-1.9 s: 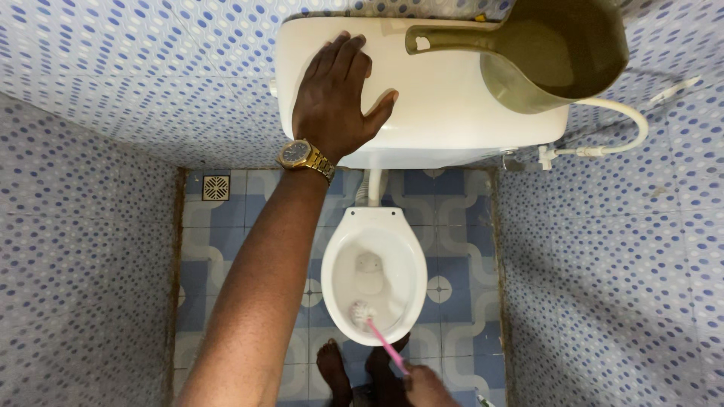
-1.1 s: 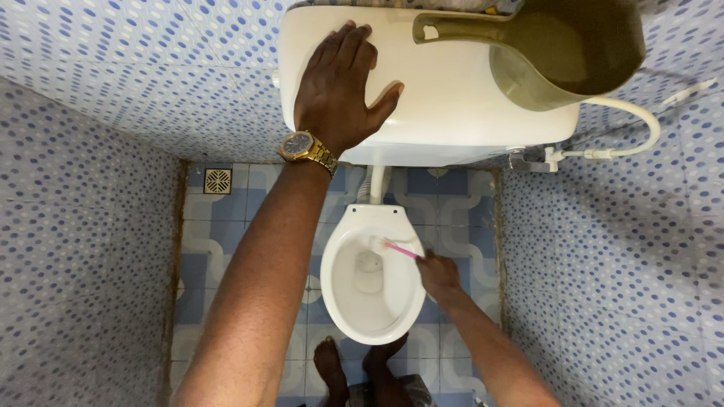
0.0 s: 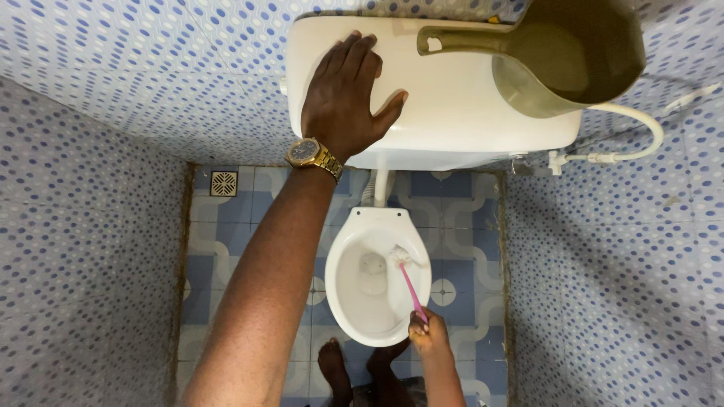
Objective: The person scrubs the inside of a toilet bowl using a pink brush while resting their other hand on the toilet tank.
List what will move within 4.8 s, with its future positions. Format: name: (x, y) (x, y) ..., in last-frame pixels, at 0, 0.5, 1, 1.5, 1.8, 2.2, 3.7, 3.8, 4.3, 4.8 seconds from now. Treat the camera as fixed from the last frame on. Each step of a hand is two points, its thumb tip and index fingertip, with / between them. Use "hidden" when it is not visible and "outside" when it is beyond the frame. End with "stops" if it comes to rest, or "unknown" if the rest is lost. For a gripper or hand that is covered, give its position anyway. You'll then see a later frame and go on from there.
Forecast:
pink toilet brush: (412, 292) (360, 288) (424, 305) (391, 256) (425, 298) (366, 328) (388, 340) (410, 337) (382, 259) (411, 256)
right hand: (420, 304)/(418, 308) (365, 309)/(362, 306) (455, 337)/(447, 317) (413, 274)/(413, 267) (456, 338)/(446, 316) (376, 362)/(376, 346) (407, 375)/(400, 356) (436, 365)/(430, 347) (401, 277)/(400, 274) (440, 281)/(433, 272)

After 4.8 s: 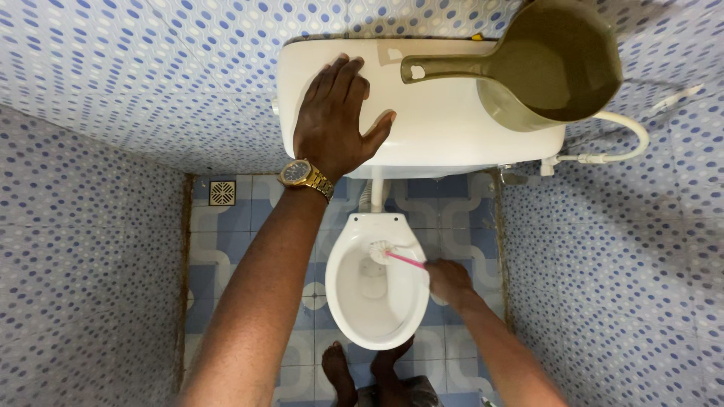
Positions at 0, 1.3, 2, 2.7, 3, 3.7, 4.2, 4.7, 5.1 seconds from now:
pink toilet brush: (407, 260) (414, 307) (363, 322) (392, 260) (406, 260) (363, 312) (410, 293) (356, 303) (371, 337)
right hand: (436, 283)/(429, 275) (425, 325)/(420, 324) (376, 353)/(372, 341) (405, 274)/(412, 276) (423, 276)/(424, 277) (367, 348)/(369, 331) (415, 305)/(417, 310) (363, 332)/(363, 316) (389, 375)/(384, 355)

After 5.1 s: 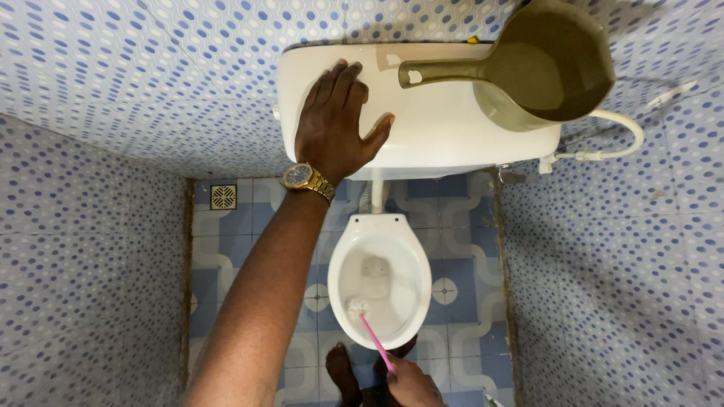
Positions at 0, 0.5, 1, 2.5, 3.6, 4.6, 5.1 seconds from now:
pink toilet brush: (374, 338) (412, 288) (385, 275) (427, 308) (389, 273) (401, 305) (381, 280)
left hand: (389, 115)/(361, 93) (389, 115)/(362, 93) (389, 113)/(362, 87) (388, 114)/(362, 77) (385, 114)/(358, 79) (386, 114)/(359, 82) (386, 108)/(360, 75)
right hand: (393, 375)/(387, 356) (422, 307)/(417, 306) (392, 293)/(388, 286) (458, 342)/(448, 327) (392, 285)/(388, 285) (427, 333)/(416, 318) (393, 300)/(393, 299)

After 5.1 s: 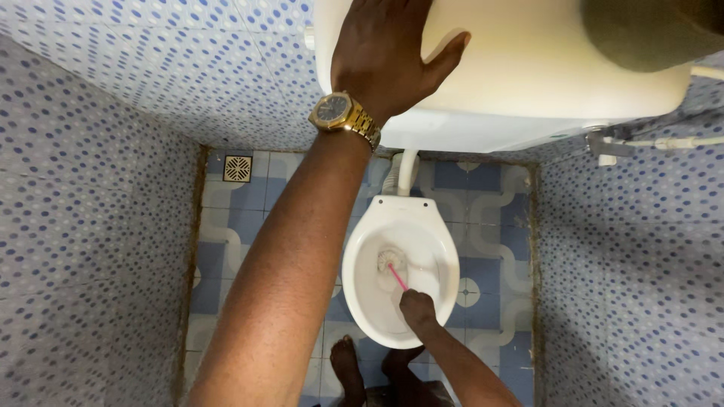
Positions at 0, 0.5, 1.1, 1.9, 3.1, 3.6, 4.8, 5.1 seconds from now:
pink toilet brush: (398, 278) (392, 284) (415, 346) (406, 285) (395, 280) (375, 304) (453, 313) (404, 357)
left hand: (465, 37)/outside (468, 42)/(431, 3) (462, 45)/outside (465, 40)/(429, 3) (458, 44)/outside stops
right hand: (411, 303)/(410, 301) (402, 306)/(398, 306) (446, 390)/(437, 365) (421, 312)/(420, 308) (402, 302)/(398, 292) (380, 343)/(381, 321) (484, 349)/(476, 329) (422, 395)/(422, 382)

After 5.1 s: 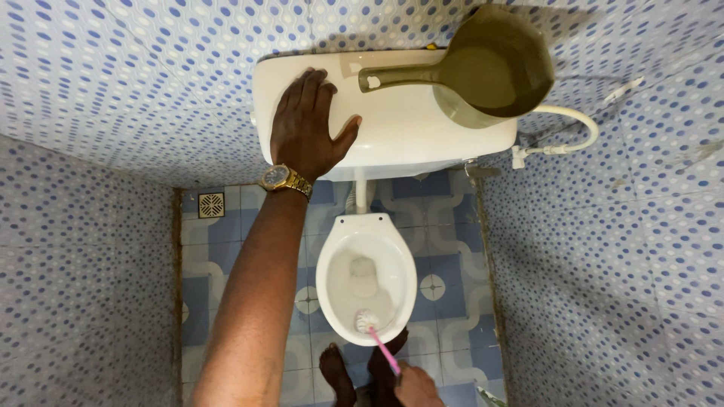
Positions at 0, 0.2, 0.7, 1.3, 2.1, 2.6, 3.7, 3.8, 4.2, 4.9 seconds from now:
pink toilet brush: (382, 348) (356, 330) (374, 347) (391, 261) (370, 333) (370, 334) (402, 315) (405, 296) stops
right hand: (400, 377)/(400, 366) (364, 354)/(364, 351) (392, 380)/(389, 367) (409, 276)/(411, 278) (385, 357)/(381, 349) (382, 362)/(381, 351) (422, 342)/(418, 333) (425, 324)/(421, 313) (426, 334)/(421, 321) (427, 326)/(422, 317)

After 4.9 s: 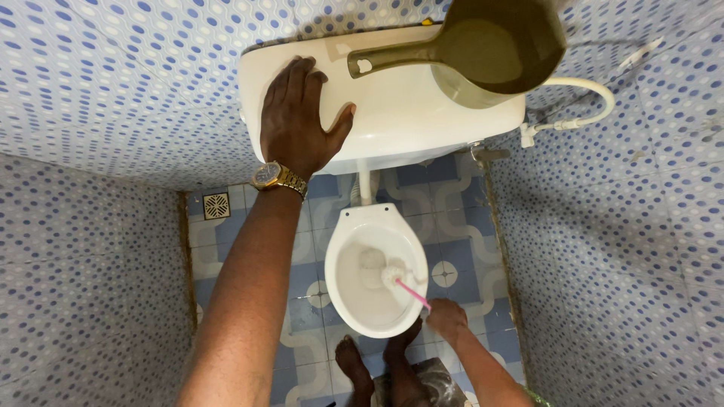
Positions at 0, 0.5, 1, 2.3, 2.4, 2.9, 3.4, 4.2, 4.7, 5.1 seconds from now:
pink toilet brush: (412, 293) (411, 267) (413, 305) (421, 294) (414, 318) (357, 310) (385, 338) (400, 338) (356, 299) (394, 337)
right hand: (436, 319)/(431, 309) (430, 298)/(430, 291) (435, 321)/(432, 320) (443, 323)/(441, 315) (435, 346)/(433, 338) (367, 346)/(365, 337) (400, 369)/(397, 353) (417, 370)/(414, 357) (359, 325)/(358, 319) (413, 370)/(408, 354)

